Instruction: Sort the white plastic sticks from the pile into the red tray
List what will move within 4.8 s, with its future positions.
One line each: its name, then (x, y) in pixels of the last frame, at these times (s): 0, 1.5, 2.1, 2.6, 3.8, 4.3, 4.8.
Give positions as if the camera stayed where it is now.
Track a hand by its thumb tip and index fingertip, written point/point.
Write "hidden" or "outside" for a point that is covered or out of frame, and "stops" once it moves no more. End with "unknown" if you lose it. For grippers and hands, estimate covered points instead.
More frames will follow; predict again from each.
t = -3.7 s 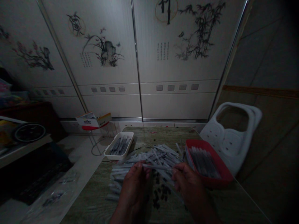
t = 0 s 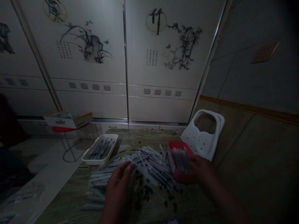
translucent white pen tube: hidden hidden hidden hidden (122, 164) (125, 165) (124, 170)
left hand: (132, 165)/(131, 162) (122, 164)/(123, 163) (130, 167)/(131, 165) (122, 164)/(126, 166) (117, 162)/(123, 161) (128, 169)/(123, 159) (127, 171)/(123, 164)

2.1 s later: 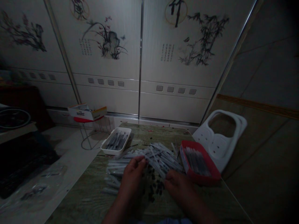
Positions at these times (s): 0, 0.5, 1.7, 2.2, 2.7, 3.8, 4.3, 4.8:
translucent white pen tube: hidden hidden (139, 155) (140, 157) (139, 162) (158, 172) (144, 162) (141, 161)
left hand: (146, 159)/(146, 158) (140, 156)/(142, 158) (135, 153)/(139, 153) (144, 161)/(138, 151) (142, 163)/(138, 156) (160, 171)/(156, 170) (145, 162)/(143, 161) (144, 161)/(142, 160)

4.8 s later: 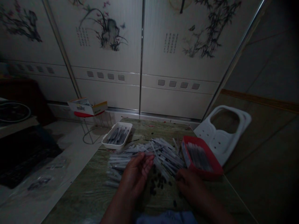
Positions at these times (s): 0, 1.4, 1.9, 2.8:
translucent white pen tube: (143, 156) (155, 159) (157, 161) (158, 161)
left hand: (145, 156)/(144, 155) (151, 158)/(148, 158) (154, 160)/(151, 160) (156, 159)/(151, 159)
right hand: (181, 184)/(179, 184) (165, 160)/(165, 162) (166, 161)/(166, 165) (166, 162)/(165, 168)

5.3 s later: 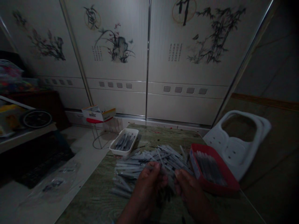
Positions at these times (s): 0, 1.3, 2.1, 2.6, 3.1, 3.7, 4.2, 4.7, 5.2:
translucent white pen tube: (167, 172) (189, 160) (190, 161) (196, 160) (192, 160) (167, 169) (166, 169) (163, 168) (160, 173)
left hand: (159, 165)/(158, 168) (144, 160)/(141, 158) (140, 178)/(142, 178) (142, 180)/(146, 181) (148, 179)/(148, 183) (147, 161)/(148, 164) (148, 163)/(146, 163) (149, 163)/(147, 164) (153, 163)/(153, 161)

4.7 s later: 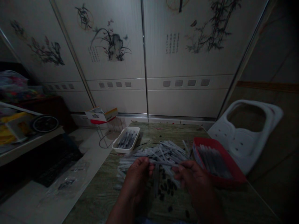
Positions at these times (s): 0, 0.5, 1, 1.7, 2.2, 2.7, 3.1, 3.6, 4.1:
translucent white pen tube: (164, 164) (161, 169) (162, 170) (174, 159) hidden hidden hidden hidden hidden
left hand: (150, 159)/(148, 161) (153, 160)/(153, 157) (155, 160)/(155, 158) (153, 157)/(148, 151) (150, 156)/(147, 154) (144, 155)/(142, 152) (147, 163)/(148, 161) (158, 179)/(156, 179) (160, 180)/(158, 181)
right hand: (179, 165)/(180, 167) (167, 175)/(164, 176) (168, 177)/(165, 180) (182, 166)/(178, 163) unknown

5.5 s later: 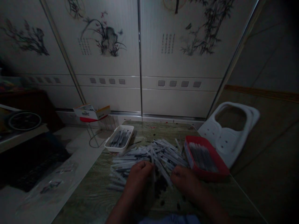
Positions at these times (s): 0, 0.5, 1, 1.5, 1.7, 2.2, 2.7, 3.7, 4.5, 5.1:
translucent white pen tube: (152, 159) (153, 166) (147, 159) (135, 156) (135, 156) (138, 156) (152, 163) (146, 160) (151, 161) (158, 165)
left hand: (154, 165)/(153, 172) (153, 163)/(157, 165) (146, 158)/(147, 158) (137, 158)/(134, 154) (137, 158)/(134, 154) (142, 158)/(139, 153) (153, 163)/(150, 164) (149, 161)/(146, 159) (151, 162)/(148, 161) (156, 164)/(152, 162)
right hand: (174, 177)/(174, 182) (163, 178)/(164, 184) (166, 173)/(168, 181) (169, 182)/(171, 187) (168, 183)/(170, 187) (168, 177)/(170, 182) (175, 162)/(176, 166) (169, 185)/(168, 187) (167, 174)/(167, 174) (168, 170)/(168, 170)

